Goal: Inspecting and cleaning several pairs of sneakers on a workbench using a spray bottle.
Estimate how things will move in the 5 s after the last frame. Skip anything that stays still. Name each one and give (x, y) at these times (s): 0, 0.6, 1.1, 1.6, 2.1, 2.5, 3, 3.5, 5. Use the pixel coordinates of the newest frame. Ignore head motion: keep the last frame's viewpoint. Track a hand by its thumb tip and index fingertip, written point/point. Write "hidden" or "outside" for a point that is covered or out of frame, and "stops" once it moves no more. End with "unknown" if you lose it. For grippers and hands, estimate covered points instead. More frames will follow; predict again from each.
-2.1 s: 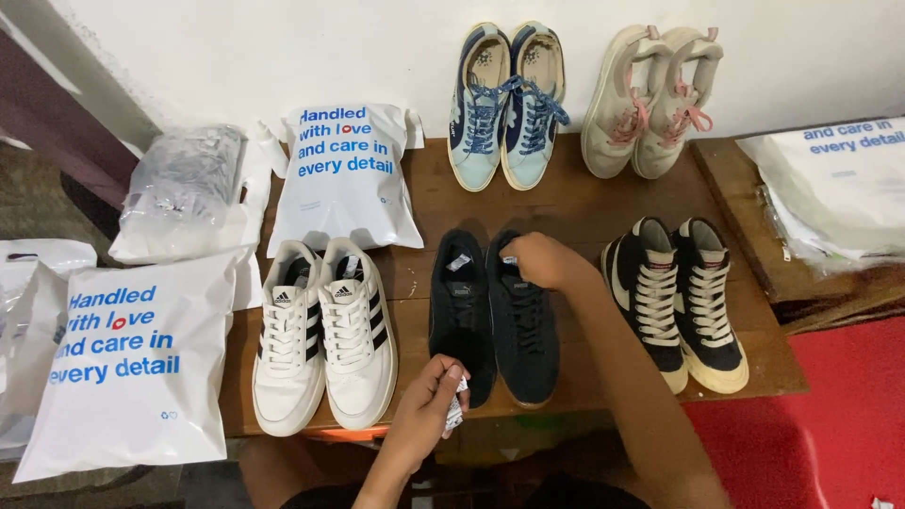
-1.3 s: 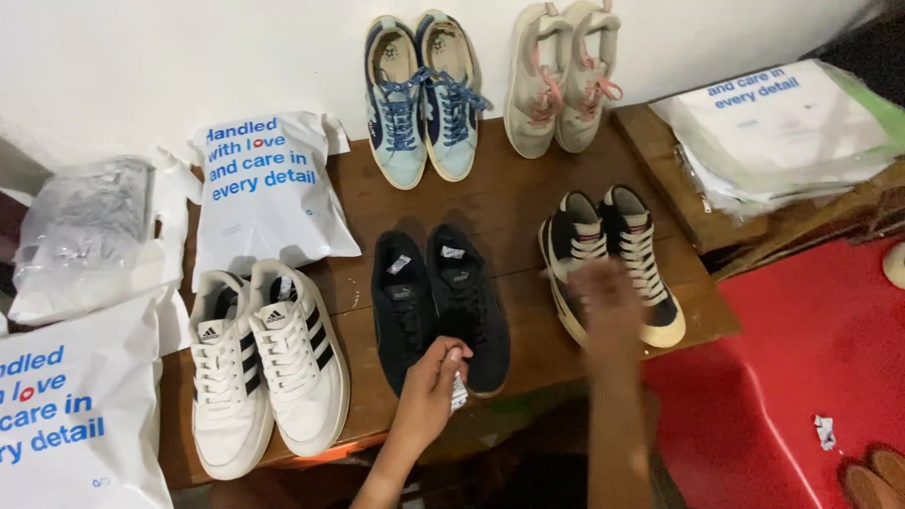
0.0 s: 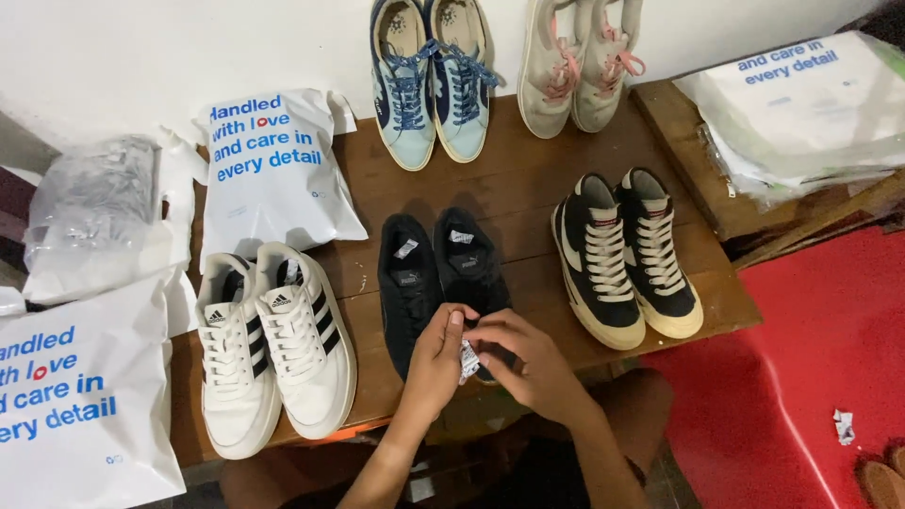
pair of light blue sneakers: (431, 78) (431, 78) (431, 78) (431, 78) (431, 78) (431, 78) (428, 78) (435, 82) (437, 151)
bunch of small white sachets: (468, 361) (461, 368) (453, 374) (441, 373) (415, 374) (381, 392) (360, 420) (351, 417) (338, 422)
small white sachet: hidden (574, 265) (650, 175) hidden hidden hidden hidden hidden hidden
left hand: (457, 312)/(480, 321) (458, 324)/(478, 339) (452, 328)/(471, 343) (438, 329)/(458, 345) (408, 330)/(424, 335) (373, 346)/(395, 351) (347, 380)/(371, 379) (338, 377)/(361, 376) (322, 385)/(345, 382)
right hand: (481, 354)/(462, 339) (608, 261)/(594, 259) (663, 175)/(658, 172) (646, 232)/(688, 207) (625, 253)/(642, 224) (606, 162)/(612, 140) (425, 19)/(451, 39) (448, 47)/(450, 61) (408, 136)/(405, 147)

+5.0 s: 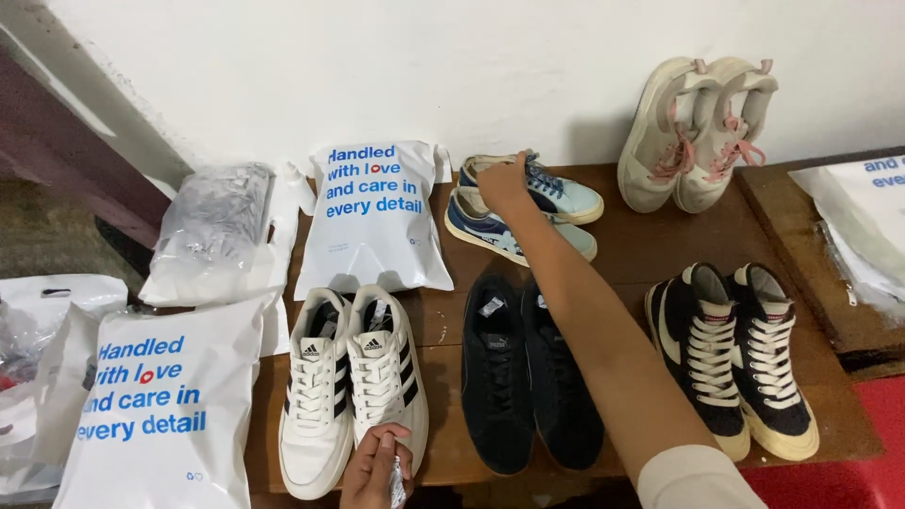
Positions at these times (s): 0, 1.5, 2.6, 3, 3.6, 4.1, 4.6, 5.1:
pair of beige sneakers with pink laces: (696, 136) (696, 136) (696, 136) (696, 136) (687, 140) (705, 190) (690, 206) (693, 205)
bunch of small white sachets: (399, 478) (473, 387) (438, 476) (449, 465) (431, 460) (460, 474) (438, 465) (480, 437)
left hand: (389, 435)/(410, 436) (484, 346)/(487, 333) (443, 431)/(452, 401) (456, 425)/(466, 395) (438, 439)/(447, 409) (465, 436)/(477, 409) (442, 436)/(452, 411) (482, 391)/(502, 390)
right hand: (498, 192)/(494, 202) (551, 278)/(541, 267) (513, 205)/(542, 171) (556, 167)/(574, 141) (690, 122)/(713, 117) (722, 164)/(707, 169) (680, 181)/(669, 192) (614, 172)/(609, 162)

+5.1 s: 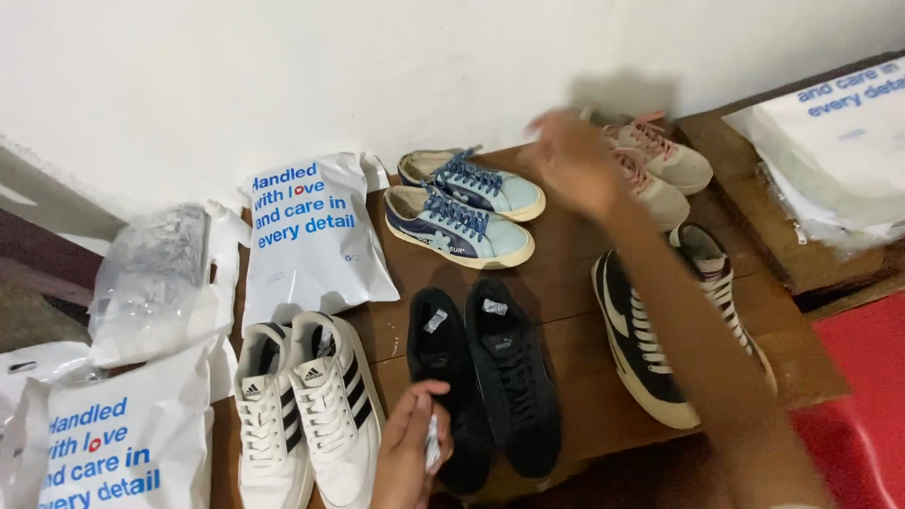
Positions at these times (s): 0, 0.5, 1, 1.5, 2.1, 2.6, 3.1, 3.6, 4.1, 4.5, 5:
bunch of small white sachets: (431, 443) (455, 420) (475, 392) (444, 397) (405, 401) (409, 383) (407, 393) (381, 397) (430, 359) (468, 381) (445, 410)
small white sachet: hidden hidden hidden (449, 352) (416, 181) hidden hidden hidden hidden hidden hidden
left hand: (428, 396)/(450, 391) (444, 374)/(463, 382) (457, 353)/(477, 358) (435, 359)/(451, 365) (406, 393)/(416, 366) (405, 360)/(416, 337) (417, 364)/(422, 346) (389, 382)/(383, 363) (433, 366)/(415, 311) (469, 380)/(475, 344) (459, 377)/(465, 360)
right hand: (533, 150)/(529, 140) (478, 410)/(465, 401) (478, 419)/(465, 406) (467, 345)/(463, 357) (410, 179)/(418, 181) (404, 384)/(391, 374) (416, 334)/(410, 335) (428, 145)/(434, 143) (437, 343)/(423, 330) (470, 380)/(463, 375) (558, 208)/(551, 200)

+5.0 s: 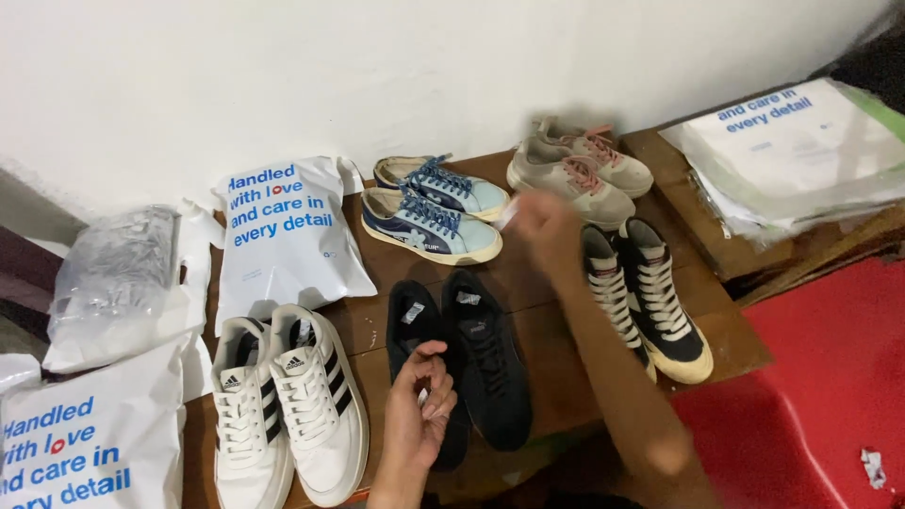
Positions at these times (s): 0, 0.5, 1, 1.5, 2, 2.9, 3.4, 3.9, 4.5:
bunch of small white sachets: (424, 396) (403, 393) (438, 385) (411, 424) (343, 430) (213, 441) hidden hidden hidden
left hand: (436, 364)/(441, 348) (398, 342)/(417, 348) (409, 322)/(449, 347) (390, 360)/(430, 367) (286, 469)/(310, 441) (216, 446)/(207, 427) (83, 319)/(86, 314) (109, 306)/(85, 289) (429, 373)/(375, 338)
right hand: (522, 209)/(515, 202) (557, 120)/(555, 121) (436, 368)/(437, 371) (512, 200)/(510, 210) (589, 123)/(586, 137) (526, 319)/(519, 311) (530, 318)/(522, 312) (523, 321)/(518, 311) (556, 331)/(604, 293)

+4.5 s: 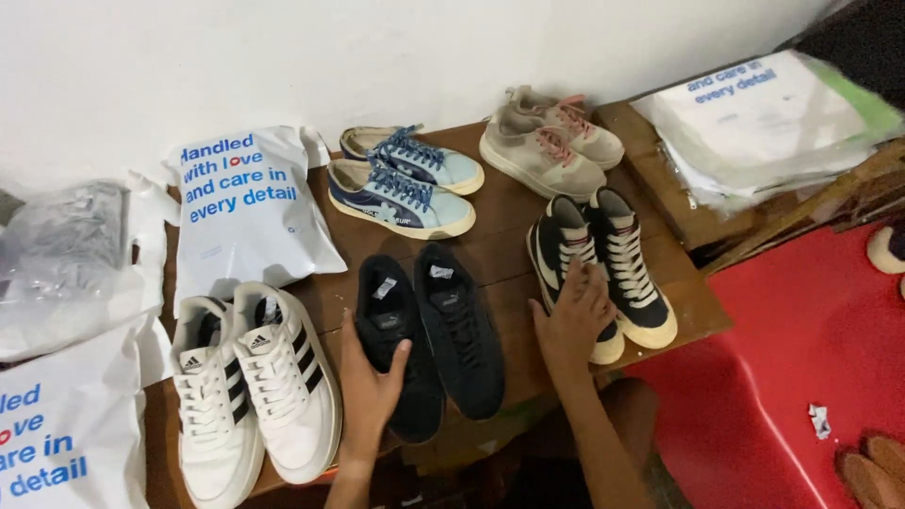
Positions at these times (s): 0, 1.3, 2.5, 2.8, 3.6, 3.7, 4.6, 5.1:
pair of black suede sneakers: (430, 338) (473, 330) (474, 329) (474, 329) (456, 333) (449, 337) (441, 340) (441, 340)
pair of white Adidas sneakers: (257, 390) (257, 390) (229, 397) stops
pair of black and cream high-tops: (600, 274) (642, 274) stops
left hand: (405, 343)/(349, 310) (245, 408)/(183, 401) (226, 432)/(153, 418) (215, 435)/(155, 424) (452, 366)/(391, 325) (444, 371)/(381, 328) (392, 371)/(360, 333) (157, 198)/(105, 183)
right hand: (532, 299)/(578, 259) (504, 353)/(536, 316) (258, 444)/(293, 363) (272, 446)/(296, 366) (477, 350)/(523, 293) (468, 352)/(513, 295) (504, 273)/(509, 249) (517, 302)/(522, 280)

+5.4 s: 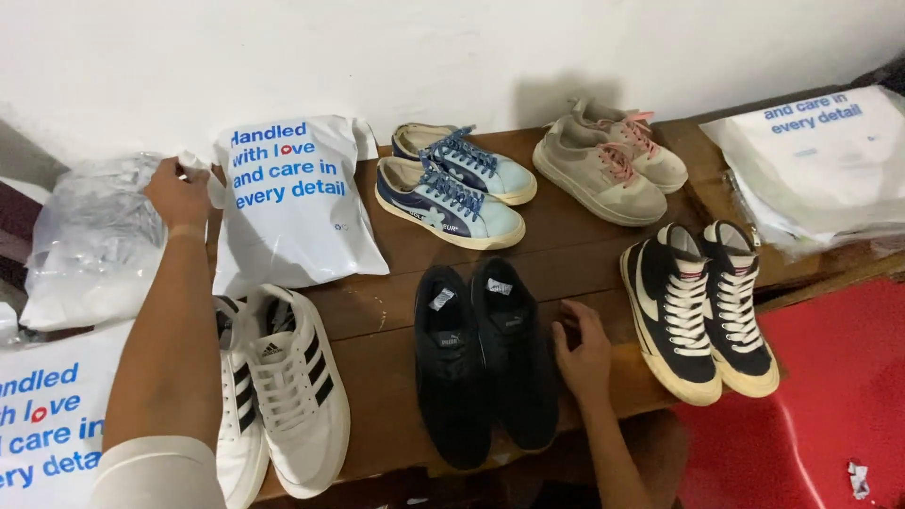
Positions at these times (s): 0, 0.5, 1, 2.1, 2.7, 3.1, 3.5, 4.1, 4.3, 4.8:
white spray bottle: (205, 181) (239, 222) (489, 421) (627, 417) (621, 364) (547, 429) (552, 401) (550, 410) (578, 381) (507, 320)
left hand: (201, 168)/(191, 164) (229, 181)/(238, 168) (434, 403)/(461, 372) (524, 464)/(518, 470) (450, 380)/(423, 335) (447, 382)/(418, 338) (448, 381)/(416, 337) (450, 379)/(416, 335) (451, 377)/(420, 333) (435, 373)/(411, 334)
right hand: (558, 324)/(562, 303) (582, 320)/(589, 298) (477, 439)/(508, 328) (618, 410)/(608, 395) (654, 343)/(675, 310) (556, 391)/(527, 332) (567, 373)/(555, 308) (601, 359)/(568, 320) (582, 351)/(583, 293) (498, 326)/(490, 271)

